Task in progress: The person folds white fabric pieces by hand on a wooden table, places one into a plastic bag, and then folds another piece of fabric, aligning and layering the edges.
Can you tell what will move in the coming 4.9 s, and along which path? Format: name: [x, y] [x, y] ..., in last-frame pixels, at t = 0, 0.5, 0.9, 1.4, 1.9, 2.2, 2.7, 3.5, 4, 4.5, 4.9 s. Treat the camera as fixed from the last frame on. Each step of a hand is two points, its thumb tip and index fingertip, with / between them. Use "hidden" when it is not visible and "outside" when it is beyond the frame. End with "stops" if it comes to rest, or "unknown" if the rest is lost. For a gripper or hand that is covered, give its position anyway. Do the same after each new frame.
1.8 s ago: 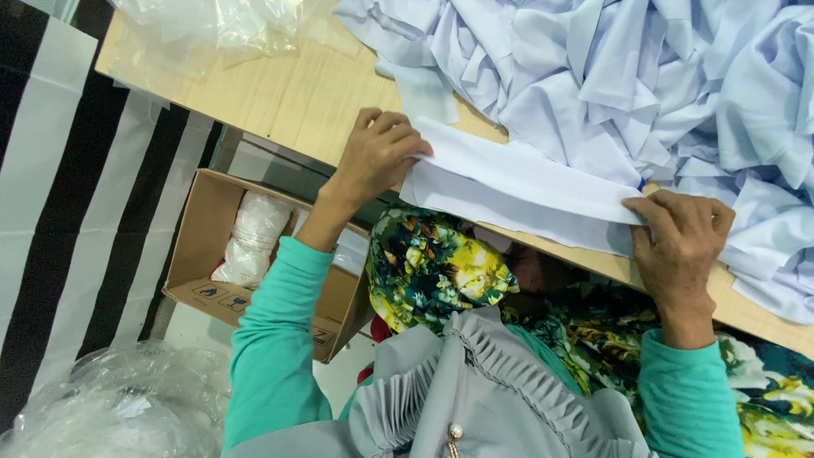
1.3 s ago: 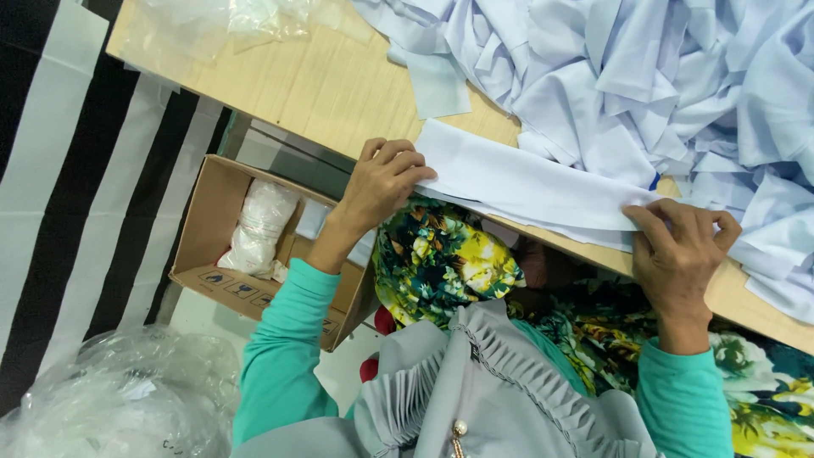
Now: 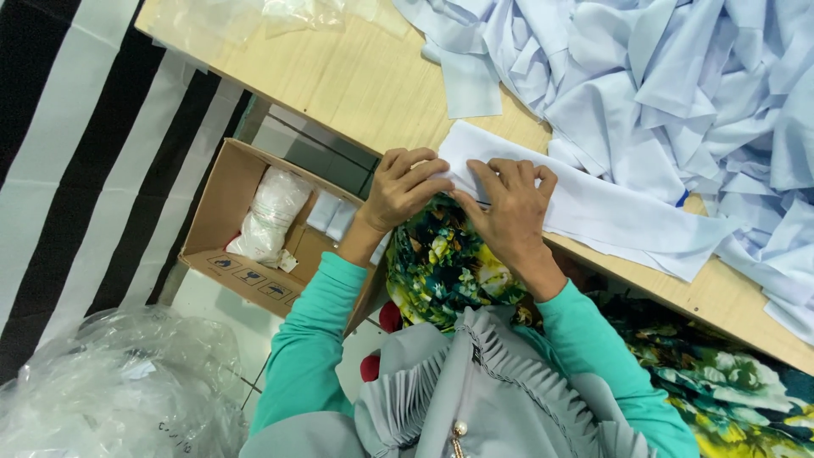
white fabric strip: [579, 206] [577, 205] [576, 205] [577, 207] [580, 206] [583, 207] [586, 201] [592, 213] [593, 212] [600, 214] [592, 213]
left hand: [451, 178]/[454, 183] [430, 180]/[446, 184] [448, 172]/[453, 171] [443, 178]/[445, 183] [437, 182]/[444, 186] [496, 180]/[518, 158] [532, 209]/[542, 171] [533, 221]/[543, 175] stops
right hand: [455, 187]/[472, 164] [465, 175]/[467, 171] [467, 175]/[466, 174] [472, 194]/[461, 190] [475, 204]/[459, 190] [479, 205]/[475, 196] [567, 231]/[552, 225] [720, 257]/[711, 256] [688, 262]/[709, 270] [698, 264]/[710, 271] [723, 264]/[750, 254]

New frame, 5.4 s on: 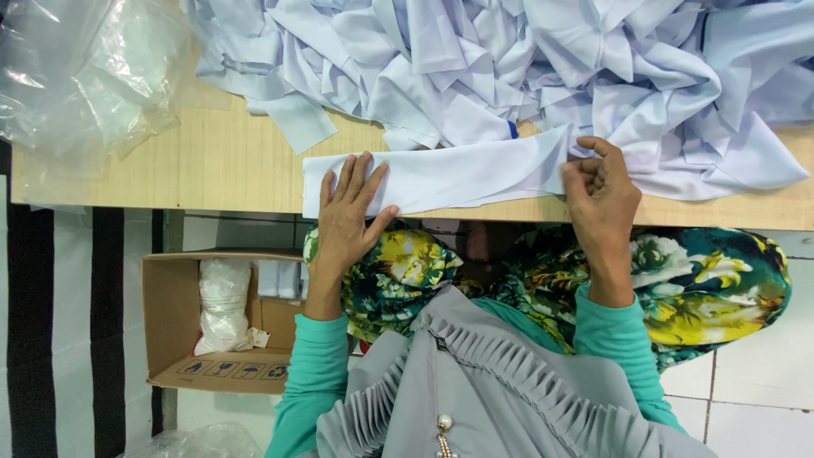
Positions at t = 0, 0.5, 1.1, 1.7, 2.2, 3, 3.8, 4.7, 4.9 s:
white fabric strip: [440, 177] [441, 178] [440, 177] [439, 178] [438, 179] [439, 179] [418, 180] stops
right hand: [567, 168]/[582, 142] [574, 168]/[583, 139] [549, 175]/[548, 161] [577, 152]/[578, 145] [554, 148]/[581, 133] [570, 151]/[551, 151] [525, 167]/[508, 151] [498, 167]/[495, 154] [490, 162]/[499, 154]

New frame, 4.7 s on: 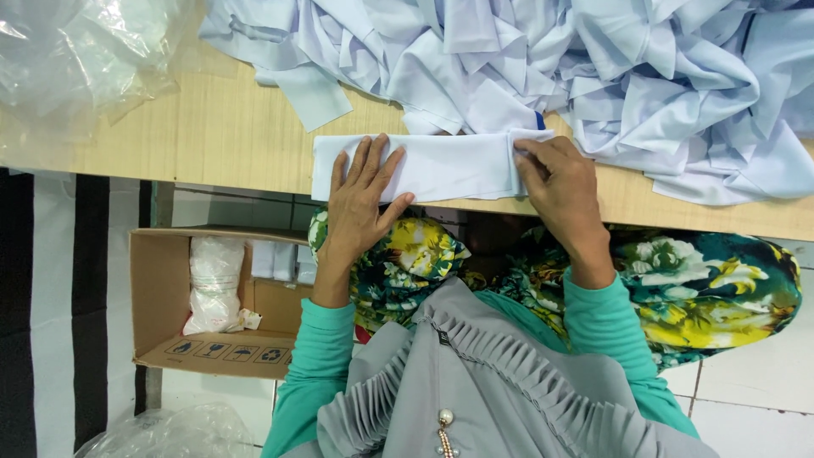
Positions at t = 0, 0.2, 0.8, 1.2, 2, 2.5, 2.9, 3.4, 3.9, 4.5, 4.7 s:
white fabric strip: [432, 167] [431, 167] [428, 167] [406, 167] [411, 168] [408, 168] [400, 163] [403, 164] [394, 168] [381, 169] [383, 169]
left hand: [414, 194]/[403, 149] [414, 194]/[401, 150] [415, 195]/[402, 151] [415, 195]/[402, 151] [413, 193]/[401, 150] [411, 194]/[400, 152] [471, 193]/[469, 170] [461, 183]/[467, 167] [454, 180]/[461, 159] [432, 174]/[430, 130] [429, 175]/[428, 130]
right hand: [521, 158]/[518, 144] [513, 152]/[523, 145] [518, 152]/[518, 135] [487, 162]/[457, 125] [474, 150]/[479, 136] [478, 145]/[473, 138] [478, 149]/[470, 139] [489, 167]/[512, 161] [465, 167]/[479, 170] [463, 152]/[455, 132] [447, 146]/[445, 129]

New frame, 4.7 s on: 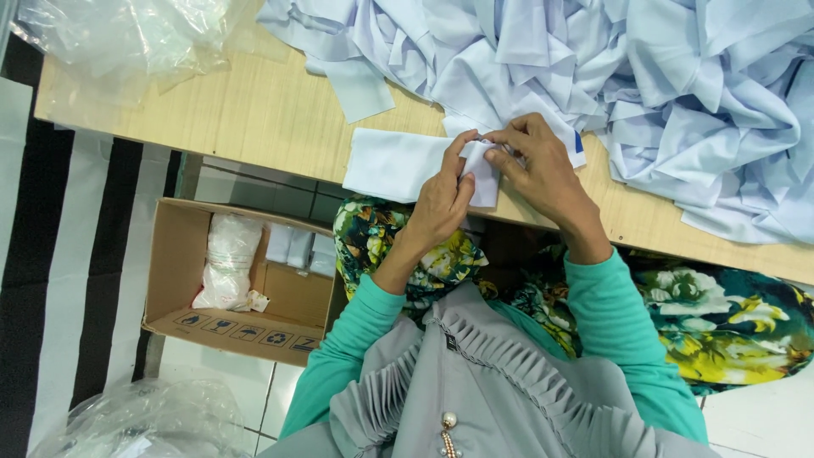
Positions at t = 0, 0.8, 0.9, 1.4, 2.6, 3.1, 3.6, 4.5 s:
left hand: [467, 177]/[473, 133] [468, 172]/[468, 125] [468, 173]/[469, 129] [470, 181]/[476, 148] [472, 231]/[475, 210] [462, 246]/[467, 225] [446, 220]/[438, 202] [438, 225]/[424, 201]
right hand: [490, 152]/[489, 134] [475, 148]/[482, 144] [475, 147]/[484, 143] [477, 149]/[488, 146] [499, 215]/[485, 188] [495, 222]/[473, 204] [476, 202]/[469, 182] [447, 188]/[448, 174]

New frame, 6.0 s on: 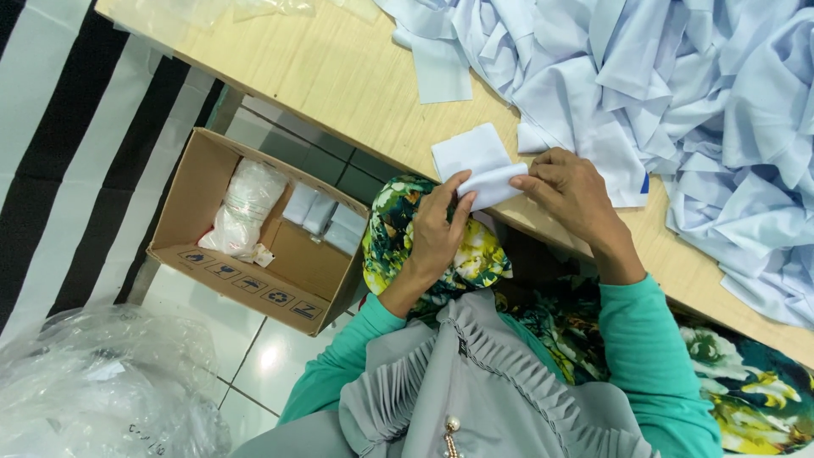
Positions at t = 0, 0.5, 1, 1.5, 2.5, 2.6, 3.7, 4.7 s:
left hand: [471, 195]/[468, 170] [462, 197]/[463, 176] [482, 206]/[482, 176] [470, 200]/[485, 179] [451, 164]/[440, 140] [448, 159]/[436, 134] [491, 178]/[465, 135] [485, 182]/[461, 140]
right hand: [510, 183]/[525, 187] [500, 170]/[522, 182] [495, 168]/[522, 185] [493, 185]/[498, 168] [484, 156]/[495, 130] [480, 151]/[490, 131] [479, 129]/[480, 119] [445, 98]/[459, 71]

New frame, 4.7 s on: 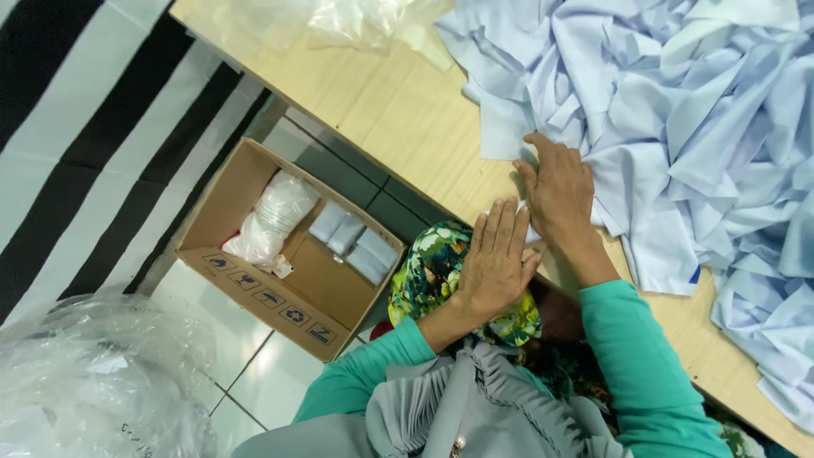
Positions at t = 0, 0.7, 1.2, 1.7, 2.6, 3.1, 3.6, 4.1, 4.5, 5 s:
white fabric strip: [524, 225] [510, 225] [510, 225] [510, 225] [523, 224] [519, 236] [525, 245] [565, 243] [551, 245] [554, 273]
clear plastic bag: hidden outside [383, 20] [417, 13] [466, 199] stops
left hand: [543, 250]/[528, 207] [455, 75]/[438, 46] [425, 74]/[425, 74] outside [508, 220]/[508, 212] [511, 217]/[502, 214] [513, 218]/[501, 213] [521, 240]/[518, 230] [550, 255]/[547, 238] [552, 282]/[555, 258]
right hand: [514, 161]/[532, 136] [520, 164]/[524, 144] [519, 162]/[522, 150] [522, 165]/[522, 154] [535, 222]/[529, 193] [528, 242]/[531, 217] [532, 263]/[535, 235] [570, 262]/[574, 250] [553, 273]/[560, 246] [566, 302]/[568, 276]

